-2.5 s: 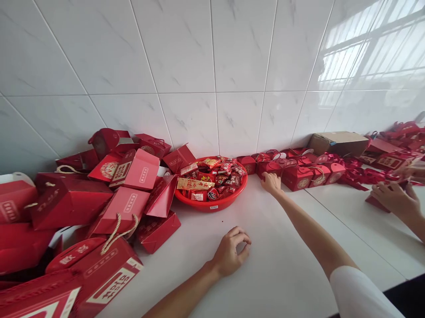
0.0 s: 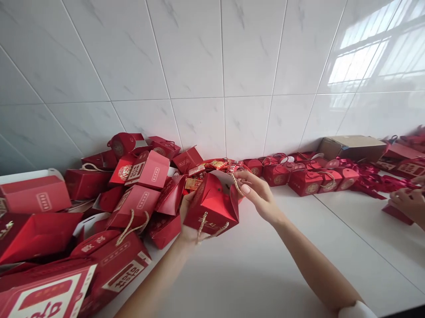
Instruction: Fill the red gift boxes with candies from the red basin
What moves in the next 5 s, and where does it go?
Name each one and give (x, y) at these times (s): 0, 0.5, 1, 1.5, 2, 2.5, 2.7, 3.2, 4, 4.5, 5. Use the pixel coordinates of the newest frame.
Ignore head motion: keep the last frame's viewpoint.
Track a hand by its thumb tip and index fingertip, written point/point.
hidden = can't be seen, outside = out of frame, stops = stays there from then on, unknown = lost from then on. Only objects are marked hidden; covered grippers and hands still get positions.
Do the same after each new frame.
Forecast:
red gift box with rope handles: (212, 206) (215, 204) (222, 220) (216, 240) (216, 245) (215, 245) (215, 246) (214, 249) (217, 240) stops
right hand: (240, 185)/(231, 178) (241, 199)/(227, 183) (246, 206)/(233, 193) (234, 218)/(229, 223) (237, 226)/(218, 228) (234, 240)/(220, 252) (228, 252)/(229, 255) (234, 275)/(217, 230) (236, 246)/(222, 209) (240, 239)/(224, 222) (242, 237)/(227, 219)

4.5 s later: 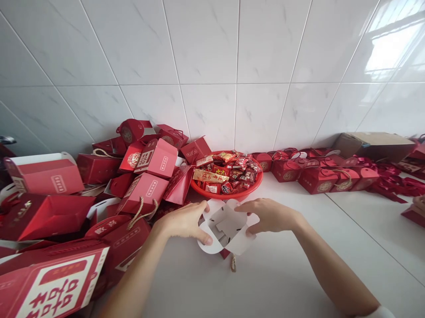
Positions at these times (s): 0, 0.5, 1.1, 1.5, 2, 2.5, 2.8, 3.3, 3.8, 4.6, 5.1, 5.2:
handful of red wrapped candies: hidden hidden hidden hidden (247, 172) (237, 173) (223, 180) (214, 182) stops
left hand: (209, 245)/(207, 217) (211, 246)/(206, 219) (216, 243)/(210, 222) (219, 226)/(209, 222) (219, 208)/(212, 212) (224, 191)/(222, 189) (226, 179)/(226, 175) (216, 183)/(214, 175) stops
right hand: (248, 233)/(232, 215) (251, 231)/(235, 212) (249, 217)/(238, 209) (251, 188)/(251, 189) (245, 180)/(248, 174) (238, 179)/(240, 164) (235, 188)/(224, 190) (246, 179)/(245, 175) (238, 175)/(240, 179) (236, 176)/(242, 179) (235, 167)/(241, 161) (234, 169)/(238, 161)

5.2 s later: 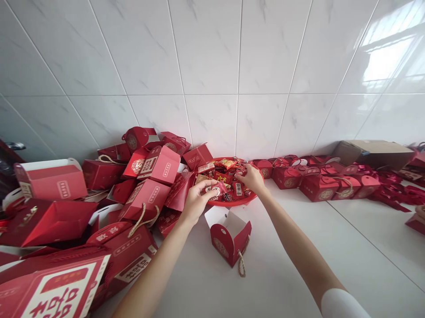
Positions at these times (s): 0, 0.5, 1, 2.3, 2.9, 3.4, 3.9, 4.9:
left hand: (220, 190)/(218, 183) (220, 186)/(218, 183) (221, 185)/(219, 184) (223, 186)/(219, 183) (227, 190)/(226, 187) (219, 185)/(218, 182) (222, 188)/(221, 183) (225, 189)/(225, 185)
right hand: (236, 176)/(239, 167) (231, 182)/(232, 176) (232, 183)/(231, 171) (228, 187)/(233, 187) (227, 197)/(232, 190) (247, 194)/(249, 191) (245, 190)/(237, 191) (222, 203)/(232, 202)

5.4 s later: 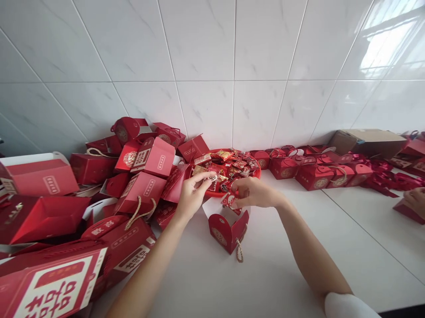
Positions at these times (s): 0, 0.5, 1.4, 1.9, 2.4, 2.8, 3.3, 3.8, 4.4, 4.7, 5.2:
red gift box with rope handles: (228, 226) (228, 226) (227, 231) (229, 237) (232, 237) (230, 235) (228, 236) (226, 237) (227, 238) (227, 238) (226, 228)
handful of red wrapped candies: (211, 178) (224, 191) (228, 234) (228, 234) hidden hidden hidden hidden hidden hidden hidden
left hand: (215, 178)/(216, 173) (228, 199)/(223, 193) (213, 237)/(216, 213) (219, 243)/(220, 215) (231, 256)/(230, 243) (221, 231)/(227, 230) (213, 253)/(215, 248) (222, 234)/(217, 222) (225, 236)/(225, 229) (226, 232)/(222, 226) (225, 221)/(220, 221)
right hand: (229, 207)/(236, 199) (226, 190)/(233, 189) (245, 225)/(241, 206) (243, 230)/(240, 222) (244, 207)/(239, 204) (242, 224)/(229, 205) (237, 223)/(232, 210) (238, 226)/(233, 217) (242, 230)/(248, 225) (244, 241)/(251, 236) (243, 216)/(247, 218)

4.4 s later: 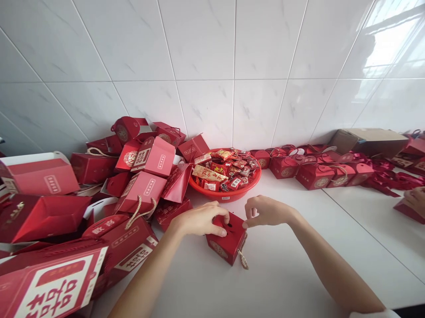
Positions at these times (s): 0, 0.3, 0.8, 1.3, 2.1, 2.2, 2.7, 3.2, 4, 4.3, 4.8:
red gift box with rope handles: (227, 238) (227, 238) (226, 228) (228, 227) (237, 224) (236, 226) (242, 221) (296, 186) (291, 176) (289, 175) (296, 176)
left hand: (225, 235)/(225, 228) (226, 232)/(222, 226) (226, 220)/(221, 221) (214, 218)/(223, 215) (228, 192)/(233, 183) (233, 198)/(238, 184) (242, 214)/(248, 185) (218, 186)/(222, 179) (216, 187)/(218, 186) (201, 177)/(202, 174) unknown
right hand: (242, 229)/(248, 225) (244, 241)/(251, 236) (243, 215)/(247, 218) (243, 202)/(242, 196) (233, 206)/(234, 194) (231, 208)/(231, 196) (244, 200)/(245, 196) (297, 162)/(300, 161) (292, 175)/(290, 167) (291, 176)/(288, 169) (278, 167)/(277, 163)

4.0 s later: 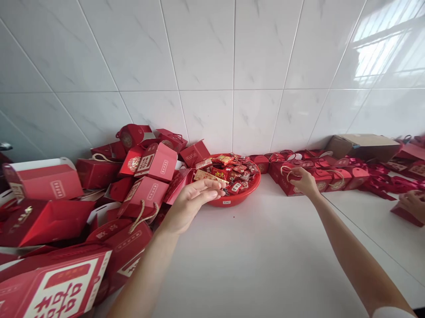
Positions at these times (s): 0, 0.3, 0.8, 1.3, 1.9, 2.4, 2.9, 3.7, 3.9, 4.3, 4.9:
pinkish-red gift box with double happiness label: (157, 162) (157, 162) (157, 162) (161, 164) (226, 185) (231, 207) (224, 225) stops
red candies with white label: hidden hidden hidden hidden hidden hidden hidden hidden (233, 186) (225, 178) (215, 178)
left hand: (219, 191)/(221, 190) (204, 181)/(205, 178) unknown
right hand: (290, 180)/(288, 172) (290, 180)/(287, 173) (277, 172)/(276, 167) (252, 170)/(252, 168) (254, 158)/(240, 165) (250, 199)/(242, 185) (238, 211)/(234, 213) (241, 190)/(230, 186) (235, 190)/(232, 186) (227, 181)/(229, 178) (237, 191)/(233, 178)

